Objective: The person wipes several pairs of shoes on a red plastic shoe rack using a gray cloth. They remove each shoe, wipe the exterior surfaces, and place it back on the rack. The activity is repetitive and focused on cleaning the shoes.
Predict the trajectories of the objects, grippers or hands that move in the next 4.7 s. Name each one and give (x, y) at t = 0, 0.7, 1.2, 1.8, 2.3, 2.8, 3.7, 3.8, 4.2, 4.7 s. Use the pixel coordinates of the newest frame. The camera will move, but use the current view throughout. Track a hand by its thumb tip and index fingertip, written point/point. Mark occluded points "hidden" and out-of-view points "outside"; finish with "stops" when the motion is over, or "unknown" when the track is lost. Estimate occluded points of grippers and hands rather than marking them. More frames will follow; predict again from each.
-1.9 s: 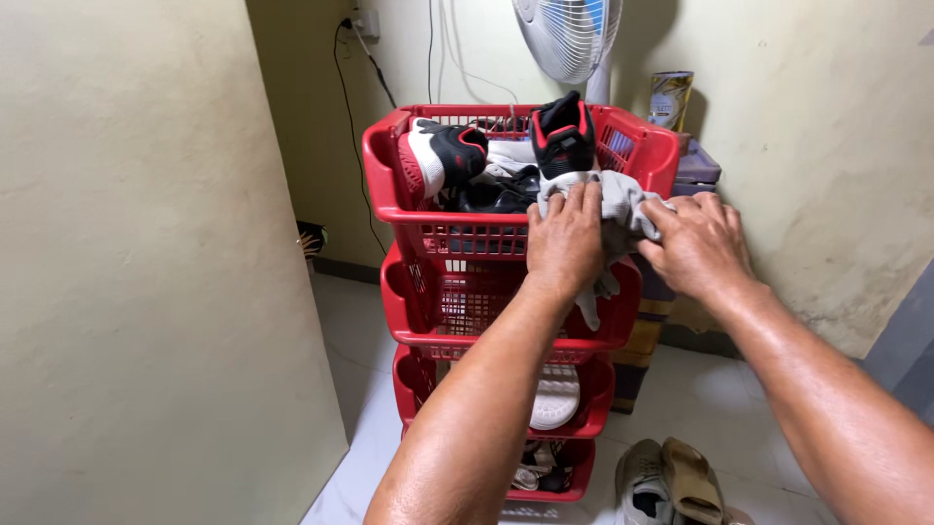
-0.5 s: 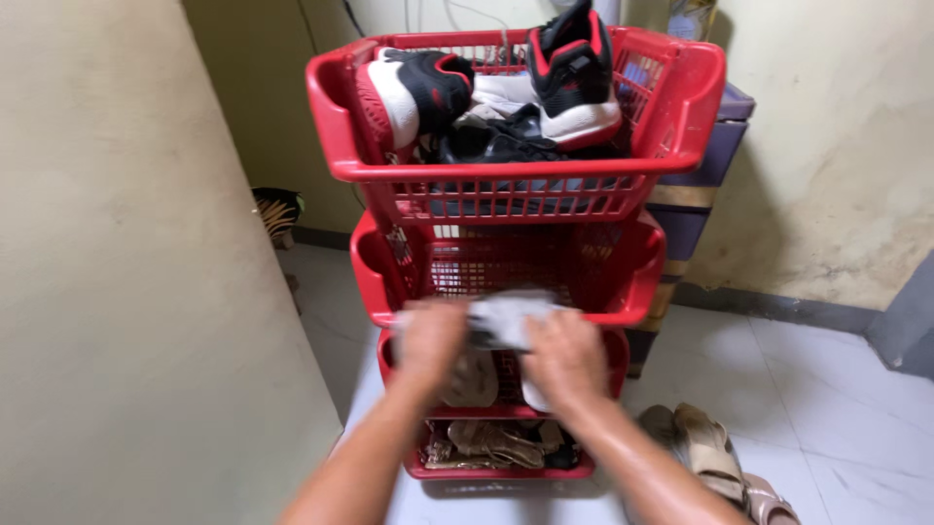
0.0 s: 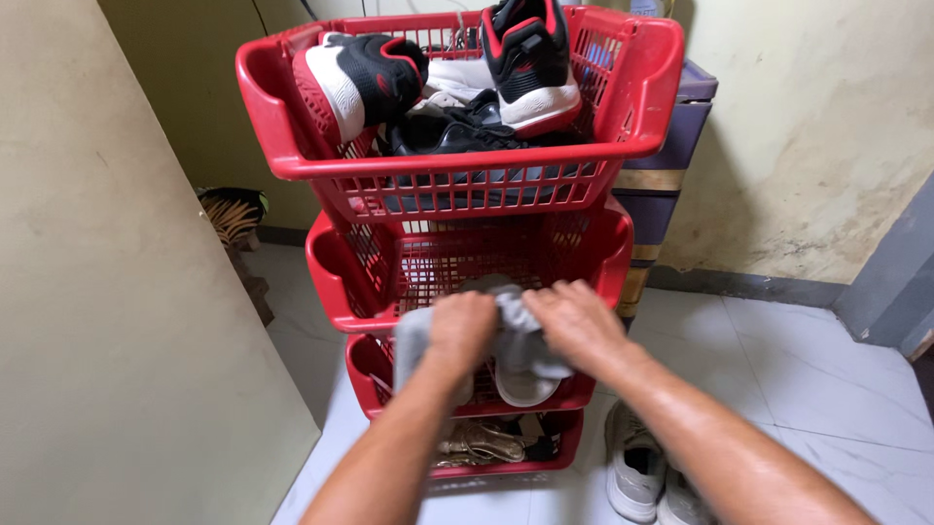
gray cloth: (504, 335) (475, 336) (482, 324) (487, 331) (434, 335) (460, 329) (477, 333) (466, 342) (454, 339) (527, 290)
left hand: (484, 322)/(483, 324) (397, 324)/(396, 327) (413, 325)/(406, 329) (409, 332)/(403, 332) (402, 326)/(401, 328) (401, 327)/(400, 327) (405, 331)/(403, 327) (408, 334)/(406, 328) (437, 325)/(440, 308) (531, 258)/(552, 233)
right hand: (548, 321)/(528, 300) (537, 333)/(529, 321) (514, 334)/(511, 313) (550, 338)/(550, 313) (450, 333)/(446, 311) (521, 339)/(520, 304) (531, 338)/(536, 322) (493, 344)/(498, 310) (478, 326)/(455, 307) (545, 289)/(550, 255)

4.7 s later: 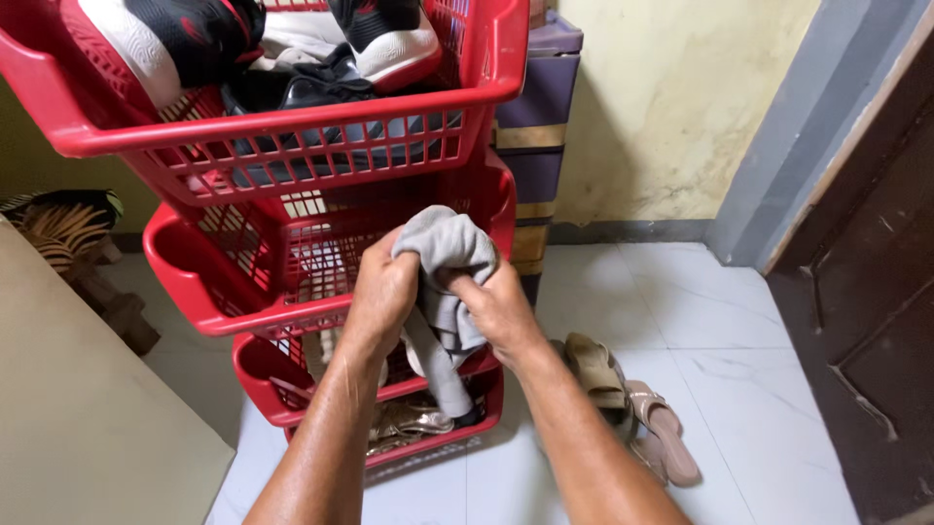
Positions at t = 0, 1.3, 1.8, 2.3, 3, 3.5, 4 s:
gray cloth: (442, 277) (441, 283) (483, 260) (468, 302) (414, 308) stops
pale pink slide sandal: (660, 430) (660, 430) (660, 430) (660, 430) (691, 442) (648, 413) (662, 415)
left hand: (421, 241)/(441, 214) (427, 291)/(413, 255) (457, 280)/(444, 232) (476, 265)/(459, 227) (674, 413)/(670, 378) (651, 452)/(647, 431) (652, 457)/(638, 434)
right hand: (444, 271)/(446, 237) (470, 292)/(472, 241) (500, 264)/(500, 238) (499, 303)/(501, 256) (673, 381)/(667, 375) (657, 453)/(683, 447) (659, 459)/(691, 463)

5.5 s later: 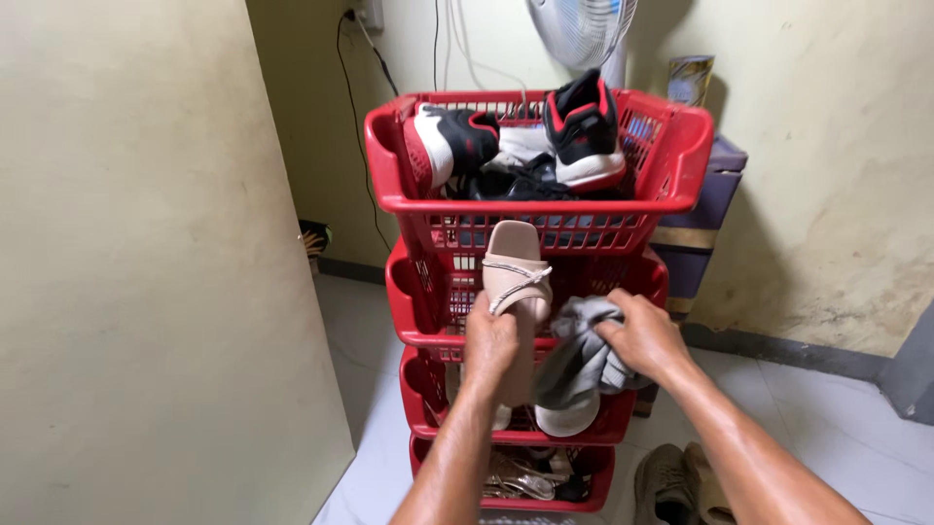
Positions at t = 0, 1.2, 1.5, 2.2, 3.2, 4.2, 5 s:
gray cloth: (584, 350) (593, 278) (583, 286) (562, 348) (562, 353) (558, 352) (561, 361)
pale pink slide sandal: (514, 299) (486, 229) (510, 272) (525, 304) (530, 320) (531, 322) (525, 317)
left hand: (508, 312)/(519, 287) (477, 239)/(476, 218) (491, 303)/(483, 253) (521, 347)/(500, 289) (531, 347)/(512, 303) (520, 359)/(511, 305) (514, 352)/(510, 309)
right hand: (593, 324)/(600, 306) (622, 190)/(635, 176) (609, 245)/(617, 231) (572, 322)/(576, 308) (546, 298)/(549, 295) (544, 278)/(553, 272) (558, 310)/(558, 299)

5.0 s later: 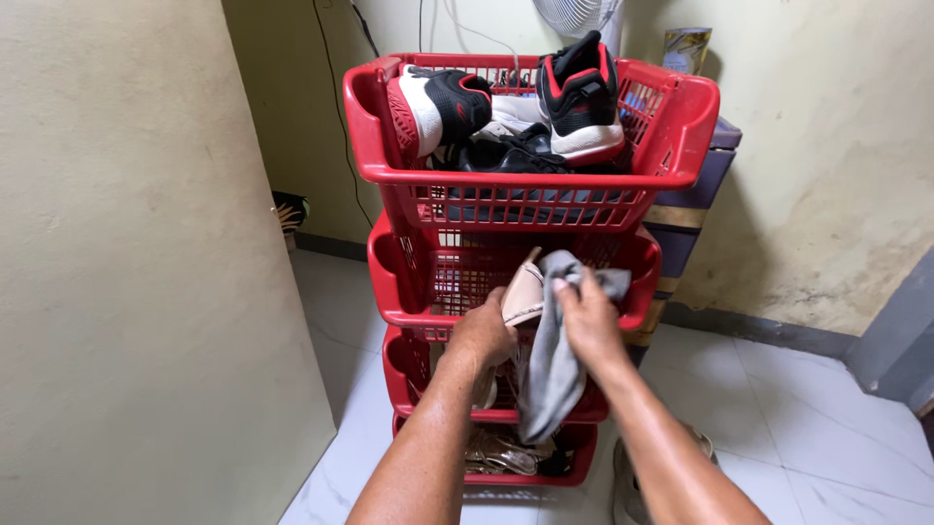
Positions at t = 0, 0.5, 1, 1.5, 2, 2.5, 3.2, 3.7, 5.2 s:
gray cloth: (555, 343) (661, 322) (543, 345) (695, 309) (523, 328) (552, 330) (501, 324) (567, 294) (565, 358)
pale pink slide sandal: (521, 299) (518, 300) (515, 307) (507, 300) (487, 305) (490, 306) (479, 283) (502, 306) (492, 302)
left hand: (508, 335)/(503, 289) (499, 333)/(507, 284) (495, 337)/(509, 293) (494, 331)/(503, 290) (490, 326)/(500, 308) (492, 321)/(493, 310) (484, 320)/(490, 301) (490, 326)/(498, 291) (497, 306)/(495, 296)
right hand: (555, 291)/(556, 280) (709, 284)/(701, 272) (541, 291)/(538, 279) (775, 233)/(768, 226) (514, 275)/(521, 259) (542, 278)/(543, 260) (533, 287)/(528, 257) (547, 289)/(531, 259) (579, 302)/(564, 282)

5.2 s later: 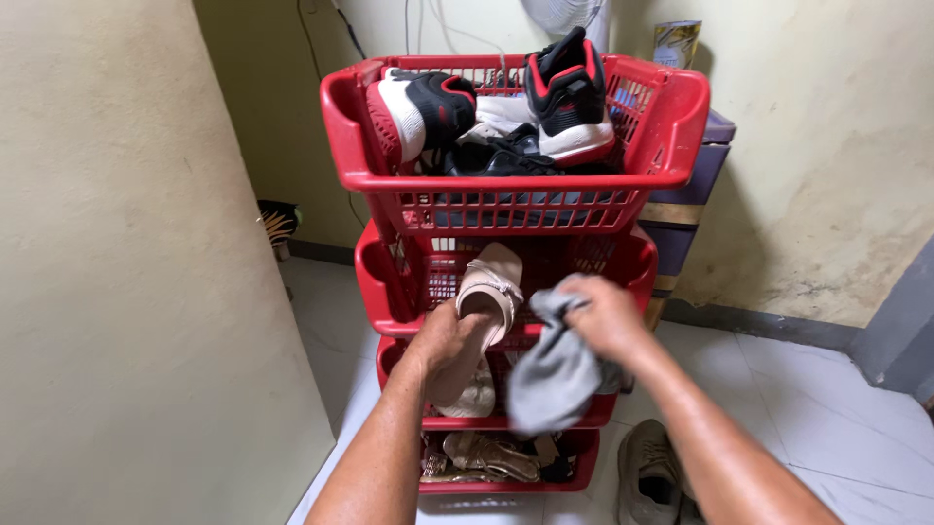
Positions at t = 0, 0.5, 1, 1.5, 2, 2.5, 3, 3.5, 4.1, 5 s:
gray cloth: (558, 365) (513, 360) (532, 346) (530, 344) (533, 347) (518, 363) (505, 367) (537, 359) (551, 356) (535, 379)
pale pink slide sandal: (482, 309) (474, 317) (478, 316) (478, 317) (478, 321) (475, 311) (465, 287) (497, 292) (508, 324) (503, 302)
left hand: (487, 313)/(485, 303) (474, 303)/(465, 310) (478, 300)/(468, 315) (478, 299)/(465, 313) (475, 301)/(463, 315) (472, 303)/(466, 307) (473, 316)/(466, 305) (497, 291)/(491, 295) (507, 304)/(486, 322) (488, 299)/(482, 321)
right hand: (571, 307)/(555, 287) (527, 373)/(507, 339) (509, 313)/(512, 282) (499, 323)/(514, 287) (500, 320)/(517, 289) (501, 331)/(493, 304) (478, 321)/(480, 302) (511, 294)/(548, 270) (535, 301)/(546, 279) (546, 381)/(518, 353)

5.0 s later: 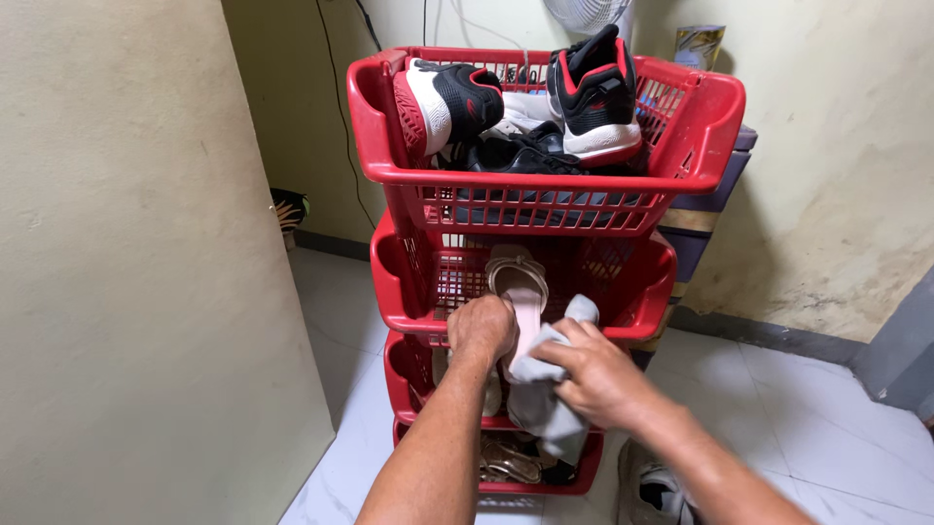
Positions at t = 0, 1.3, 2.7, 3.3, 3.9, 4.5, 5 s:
gray cloth: (552, 382) (570, 384) (590, 342) (579, 361) (591, 357) (578, 356) (547, 354)
pale pink slide sandal: (518, 303) (512, 304) (494, 284) (502, 304) (508, 280) (515, 300) (488, 352)
left hand: (504, 299)/(496, 321) (500, 299)/(491, 318) (501, 288)/(496, 296) (519, 304)/(490, 306) (497, 321)/(480, 284) (512, 343)/(495, 274) (498, 315)/(509, 296)
right hand: (563, 385)/(535, 355) (596, 345)/(587, 323) (525, 319)/(540, 279) (550, 307)/(555, 289) (552, 309)/(562, 289) (571, 307)/(572, 293) (536, 332)/(524, 295)

